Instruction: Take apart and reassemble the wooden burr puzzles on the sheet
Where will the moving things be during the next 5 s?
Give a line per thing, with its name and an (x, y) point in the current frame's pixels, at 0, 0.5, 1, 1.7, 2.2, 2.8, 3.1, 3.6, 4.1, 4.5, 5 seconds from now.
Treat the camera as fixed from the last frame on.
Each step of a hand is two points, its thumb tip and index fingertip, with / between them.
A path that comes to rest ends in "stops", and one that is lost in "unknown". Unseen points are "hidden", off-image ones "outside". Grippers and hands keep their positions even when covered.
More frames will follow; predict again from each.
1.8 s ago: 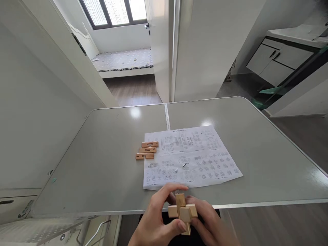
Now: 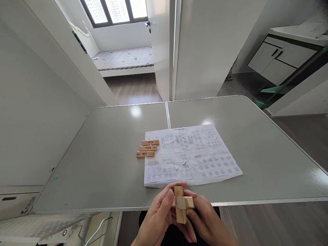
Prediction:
light wooden notched block: (180, 204) (179, 205) (177, 198) (177, 195) (177, 196) (176, 195) (171, 192) (150, 172) (146, 162) stops
light wooden notched block marked 2: (181, 203) (182, 206) (179, 198) (179, 195) (180, 196) (180, 195) (185, 192) (186, 182) (185, 183) (178, 185) (178, 185)
light wooden block with wide notch: (187, 202) (179, 203) (180, 196) (182, 194) (182, 196) (183, 195) (190, 191) (187, 182) (186, 183) (175, 188) (173, 185)
left hand: (173, 190)/(187, 188) (179, 201)/(185, 189) (176, 192)/(182, 177) (176, 189)/(181, 179) (176, 192)/(181, 179) (177, 190)/(181, 179) (171, 187)/(175, 175) (153, 173)/(153, 169) (148, 162)/(149, 156) (174, 191)/(171, 196) (177, 190)/(167, 205)
right hand: (188, 210)/(178, 206) (185, 208)/(177, 207) (183, 200)/(178, 200) (183, 197)/(177, 196) (183, 197)/(178, 197) (183, 195)/(176, 192) (188, 190)/(183, 192) (190, 187)/(186, 187) (190, 190)/(188, 194) (182, 195)/(179, 199) (180, 190)/(179, 195)

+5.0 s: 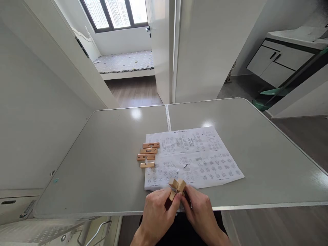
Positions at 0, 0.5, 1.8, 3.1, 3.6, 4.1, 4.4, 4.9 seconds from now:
light wooden notched block marked 2: (179, 188) (167, 181) (146, 167) stops
light wooden block with wide notch: (174, 189) (160, 185) (144, 183) (145, 175) stops
left hand: (178, 193)/(169, 209) (166, 185)/(159, 213) (143, 185)/(143, 184) (132, 161)/(130, 165) stops
right hand: (181, 193)/(180, 199) (167, 187)/(167, 185) (160, 177)/(159, 172) (199, 172)/(197, 175) stops

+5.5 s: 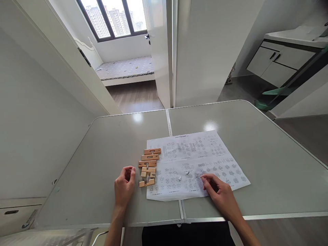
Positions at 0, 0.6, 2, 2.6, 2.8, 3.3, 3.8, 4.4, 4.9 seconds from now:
brown slotted wooden slat: (152, 151) (152, 151) (152, 151) (154, 151) (154, 150) (160, 148) (176, 155) (188, 165) (188, 166)
brown wooden slat with closed slot: (150, 157) (150, 157) (150, 157) (151, 157) (151, 156) (160, 155) (176, 162) (189, 173) (191, 174)
brown wooden slat with side notch: (148, 164) (148, 164) (148, 164) (148, 163) (150, 162) (161, 160) (178, 169) (191, 182) (191, 185)
left hand: (134, 169)/(134, 171) (135, 169)/(134, 171) (143, 162)/(143, 158) (147, 162)/(152, 150) (147, 161)/(152, 151) (155, 161)/(159, 149) (172, 169)/(173, 158) (188, 181)/(186, 165) (184, 171)/(186, 167)
right hand: (203, 179)/(201, 181) (203, 179)/(201, 181) (203, 180)/(201, 182) (203, 179)/(200, 181) (203, 179)/(200, 181) (203, 179)/(200, 181) (203, 179)/(201, 181) (203, 178)/(200, 180) (195, 188)/(193, 184)

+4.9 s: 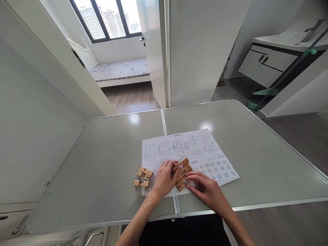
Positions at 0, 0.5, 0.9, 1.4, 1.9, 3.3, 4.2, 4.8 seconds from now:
brown wooden slat with closed slot: (184, 172) (185, 173) (185, 175) (181, 167) (174, 165) (178, 166) stops
brown wooden slat with side notch: (184, 182) (195, 186) (204, 180) (205, 177) (187, 177) stops
left hand: (178, 169)/(179, 165) (182, 175)/(183, 172) (185, 179)/(183, 173) (179, 170)/(181, 174) (174, 171)/(177, 166) (177, 174)/(180, 162) stops
right hand: (188, 184)/(186, 181) (196, 188)/(198, 186) (201, 182)/(201, 184) (203, 178)/(203, 182) (186, 179)/(183, 182) (186, 179)/(184, 183) (186, 179)/(184, 185) (186, 179)/(185, 186)

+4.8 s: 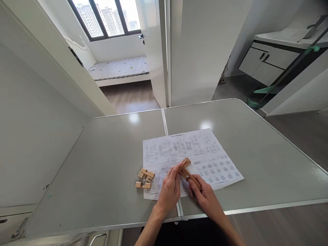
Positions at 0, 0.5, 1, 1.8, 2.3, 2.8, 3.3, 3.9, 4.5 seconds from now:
left hand: (178, 175)/(183, 163) (179, 176)/(183, 163) (179, 176)/(184, 163) (180, 176)/(183, 164) (179, 176)/(184, 164) (181, 176)/(187, 166) (176, 174)/(180, 162) (185, 180)/(184, 163) (185, 179)/(185, 164)
right hand: (189, 180)/(188, 187) (189, 180)/(187, 186) (190, 180)/(188, 185) (191, 179)/(188, 187) (190, 179)/(188, 187) (191, 179)/(189, 187) (190, 180)/(189, 189) (193, 179)/(194, 191) (193, 179)/(194, 193)

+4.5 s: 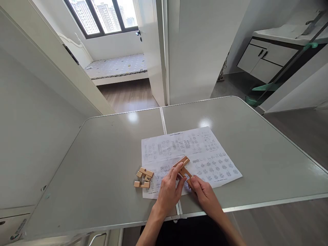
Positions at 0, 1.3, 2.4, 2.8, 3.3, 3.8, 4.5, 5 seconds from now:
brown wooden slat with closed slot: (181, 167) (182, 168) (185, 172) (186, 172) (187, 173) (190, 175) stops
left hand: (184, 178)/(183, 163) (185, 180)/(185, 167) (185, 179)/(188, 170) (185, 179)/(189, 171) (184, 180)/(190, 172) (187, 182)/(190, 172) (185, 179)/(184, 179) (186, 181)/(185, 180)

